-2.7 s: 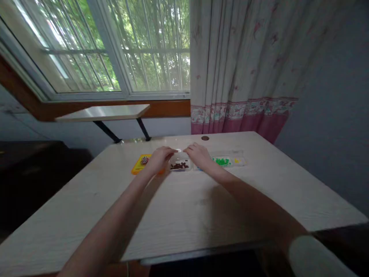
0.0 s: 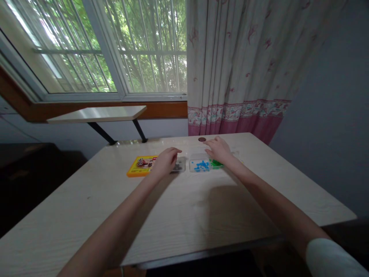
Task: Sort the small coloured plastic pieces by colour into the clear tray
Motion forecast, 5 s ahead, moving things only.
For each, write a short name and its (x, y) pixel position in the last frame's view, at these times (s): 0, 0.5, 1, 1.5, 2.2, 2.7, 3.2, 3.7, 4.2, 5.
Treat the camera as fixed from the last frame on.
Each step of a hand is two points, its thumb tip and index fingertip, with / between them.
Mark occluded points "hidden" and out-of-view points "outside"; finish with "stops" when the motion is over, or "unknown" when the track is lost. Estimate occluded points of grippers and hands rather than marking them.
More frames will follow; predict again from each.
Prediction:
left hand: (176, 156)/(182, 154) (184, 156)/(193, 154) (184, 174)/(192, 167) (187, 174)/(193, 167) (190, 173)/(193, 171) (197, 156)/(201, 152) (206, 163)/(214, 160) (212, 170)/(216, 167) (212, 169)/(216, 167) (226, 165)/(229, 156)
right hand: (206, 150)/(203, 143) (203, 154)/(202, 154) (207, 169)/(204, 167) (208, 169)/(203, 167) (207, 169)/(203, 168) (225, 149)/(221, 143) (229, 161)/(225, 159) (231, 168)/(223, 164) (231, 165)/(224, 164) (245, 159)/(238, 154)

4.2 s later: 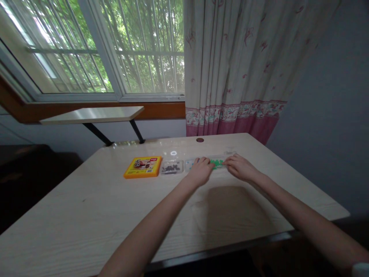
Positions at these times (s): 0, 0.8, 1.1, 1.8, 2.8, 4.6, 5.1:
yellow-orange hinged case with picture label: (143, 166) (143, 166) (143, 166) (143, 166) (143, 166) (198, 145) (221, 143)
small clear box of yellow pieces: (230, 155) (234, 161) (234, 161) (235, 162) (235, 161) hidden (233, 161)
left hand: (210, 169)/(214, 168) (224, 165)/(227, 156) (227, 167)/(231, 160) (228, 166)/(231, 162) (228, 169)/(232, 162) (171, 156)/(174, 155) (168, 172)/(168, 161)
right hand: (229, 166)/(222, 164) (243, 159)/(236, 154) (244, 164)/(238, 160) (242, 165)/(237, 161) (241, 165)/(237, 161) (203, 150)/(198, 146) unknown

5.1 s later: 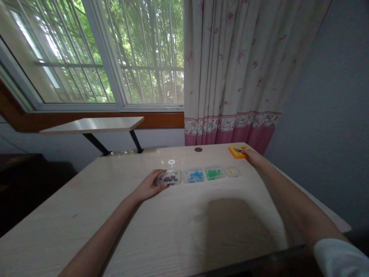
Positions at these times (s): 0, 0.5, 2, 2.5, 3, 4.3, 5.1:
yellow-orange hinged case with picture label: (217, 153) (241, 150) stops
clear box of dark brown pieces: (170, 178) (168, 177) (248, 160) (248, 160) hidden (248, 161) (248, 161)
clear box of blue pieces: (194, 176) (194, 176) (194, 176) (194, 176) (195, 177) (219, 168) (258, 170)
left hand: (166, 184)/(167, 172) (162, 182)/(162, 171) (188, 187)/(187, 171) (188, 185)/(188, 171) (188, 184)/(187, 173) (186, 190)/(184, 173) (187, 189)/(186, 176)

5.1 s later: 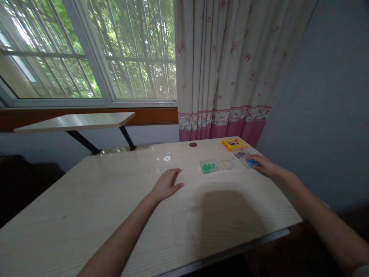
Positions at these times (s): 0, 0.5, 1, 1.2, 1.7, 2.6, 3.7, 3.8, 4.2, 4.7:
clear box of green pieces: (209, 167) (209, 167) (205, 173) (221, 176) (258, 172) stops
small clear box of yellow pieces: (226, 165) (226, 165) (226, 165) (226, 165) (226, 165) (223, 166) (272, 182) stops
left hand: (182, 184)/(181, 172) (183, 184)/(182, 172) (182, 184)/(182, 173) (182, 184)/(182, 173) (182, 184)/(182, 172) (182, 184)/(182, 173) (183, 183)/(182, 173) (182, 183)/(182, 173) (179, 167)/(174, 162) (181, 171)/(172, 166)
right hand: (253, 167)/(246, 160) (238, 164)/(228, 157) (211, 182)/(200, 166) (227, 186)/(216, 166) (262, 179)/(254, 168) (226, 172)/(219, 162) (278, 189)/(268, 178) (274, 189)/(267, 177) (214, 170)/(213, 158) unknown

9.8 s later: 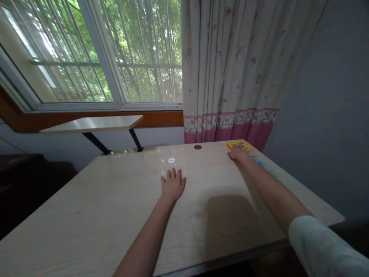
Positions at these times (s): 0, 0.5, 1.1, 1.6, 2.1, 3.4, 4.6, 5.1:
yellow-orange hinged case with picture label: (240, 146) (219, 151) (198, 165) (193, 167) (179, 166) (141, 162) (147, 158) (132, 159)
right hand: (228, 151)/(234, 144) (215, 158)/(213, 150) (208, 176)/(198, 156) (194, 172)/(200, 163) (179, 161)/(184, 164) (153, 179)/(157, 154) (172, 162)/(168, 156) (152, 173)/(149, 159)

